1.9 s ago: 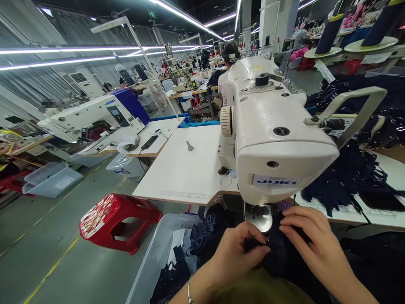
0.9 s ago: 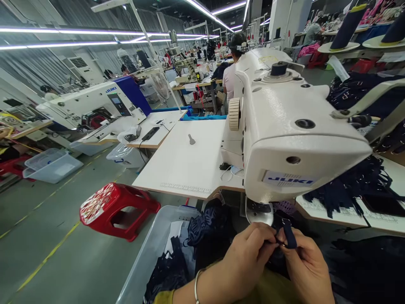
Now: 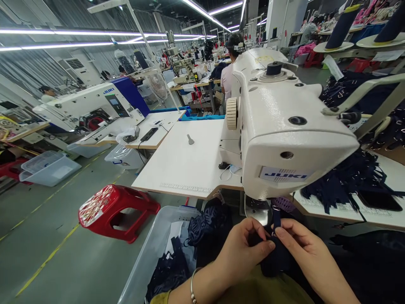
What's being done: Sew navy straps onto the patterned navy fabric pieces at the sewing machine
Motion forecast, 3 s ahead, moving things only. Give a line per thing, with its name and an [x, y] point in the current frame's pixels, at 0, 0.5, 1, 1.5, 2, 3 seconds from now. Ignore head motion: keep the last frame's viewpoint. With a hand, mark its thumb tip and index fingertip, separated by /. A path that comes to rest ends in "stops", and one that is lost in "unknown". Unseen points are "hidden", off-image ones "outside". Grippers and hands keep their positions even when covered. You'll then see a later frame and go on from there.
patterned navy fabric piece: [273, 260] [275, 259] [274, 259] [265, 242] [273, 242] [278, 236]
navy strap with slider: [277, 220] [282, 225] [287, 231] [271, 206] [269, 205] hidden
left hand: [277, 247]/[262, 240] [266, 243]/[265, 241] [266, 243]/[268, 246] [246, 217]/[253, 214] [258, 232]/[270, 221] [266, 225]/[265, 206]
right hand: [276, 230]/[271, 229] [275, 238]/[273, 237] [277, 242]/[276, 245] [268, 214]/[269, 216] [266, 203]/[266, 192] [265, 191]/[261, 188]

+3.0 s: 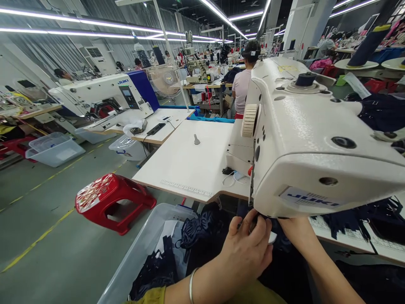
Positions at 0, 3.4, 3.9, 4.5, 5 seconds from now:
patterned navy fabric piece: [283, 258] hidden hidden [262, 259] [279, 255]

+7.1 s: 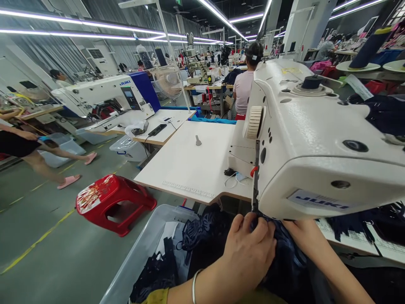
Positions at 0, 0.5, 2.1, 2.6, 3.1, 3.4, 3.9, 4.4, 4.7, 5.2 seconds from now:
patterned navy fabric piece: [286, 258] [281, 255] hidden hidden [284, 273] [269, 258] [280, 265] [275, 263] [272, 265] [263, 264]
navy strap with slider: hidden hidden hidden hidden hidden hidden [391, 214] [315, 215] [300, 233] [292, 224]
left hand: [273, 239]/[273, 223] [269, 249]/[278, 232] unknown
right hand: [277, 211]/[269, 207] [280, 216]/[282, 225] unknown

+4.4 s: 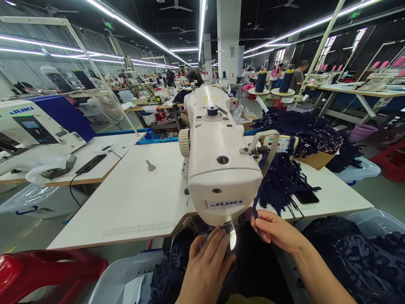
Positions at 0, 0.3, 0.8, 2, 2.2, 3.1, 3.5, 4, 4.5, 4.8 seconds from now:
patterned navy fabric piece: [231, 274] [228, 278] [222, 282] [227, 281] [228, 283] [236, 273] [236, 270] [238, 271] stops
navy strap with slider: [256, 209] [247, 232] [243, 225] hidden hidden hidden hidden hidden hidden hidden
left hand: [232, 252]/[232, 236] [228, 253]/[233, 241] [225, 258]/[230, 245] [231, 253]/[236, 241] [232, 253]/[235, 242] [233, 246]/[232, 229] [233, 247]/[231, 230] [236, 256]/[228, 232] [237, 257]/[232, 233] [238, 253]/[232, 229]
right hand: [254, 219]/[253, 225] [246, 235]/[241, 234] [233, 224]/[240, 228] [233, 218]/[230, 212] [233, 215]/[232, 213] [229, 213]/[227, 208] [227, 211]/[226, 209] [232, 212]/[226, 214] stops

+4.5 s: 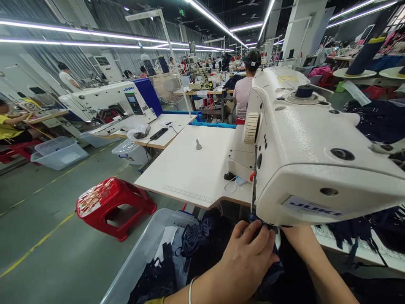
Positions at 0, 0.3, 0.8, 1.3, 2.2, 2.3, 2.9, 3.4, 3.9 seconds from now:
patterned navy fabric piece: [275, 272] [277, 271] [279, 268] [279, 257] [298, 289] [301, 284] [260, 264] [270, 269] [279, 266]
left hand: [279, 258]/[276, 232] [281, 256]/[277, 229] [281, 254]/[276, 229] [273, 248]/[272, 228] outside/[291, 267] outside/[288, 263] [290, 300]/[272, 296] [259, 240]/[264, 228] [266, 249]/[274, 234]
right hand: [276, 213]/[270, 211] [275, 212]/[269, 211] [272, 212]/[266, 212] [284, 215]/[275, 210] [305, 276]/[297, 278] [307, 257]/[298, 256] [282, 249]/[283, 261] [268, 226]/[277, 230] [279, 224]/[280, 220]

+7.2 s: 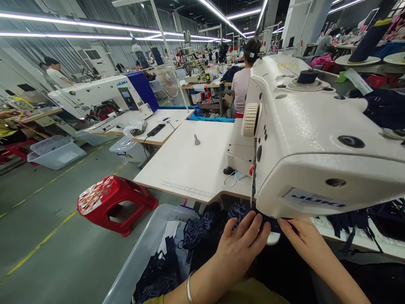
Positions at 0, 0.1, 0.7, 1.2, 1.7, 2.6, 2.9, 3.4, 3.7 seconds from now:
patterned navy fabric piece: [256, 236] [257, 236] [258, 235] [255, 228] [256, 229] [282, 276] [318, 274] [267, 251] hidden
left hand: [255, 237]/[268, 227] [255, 237]/[267, 227] [255, 237]/[267, 227] [256, 241]/[265, 226] [258, 243]/[267, 227] [268, 259]/[258, 268] [229, 234]/[216, 245] [183, 214]/[179, 216] [189, 195]/[187, 193]
right hand: [279, 219]/[269, 213] [278, 218]/[268, 212] [278, 216]/[269, 216] [274, 221]/[269, 213] [279, 218]/[276, 222] [320, 295]/outside outside unknown

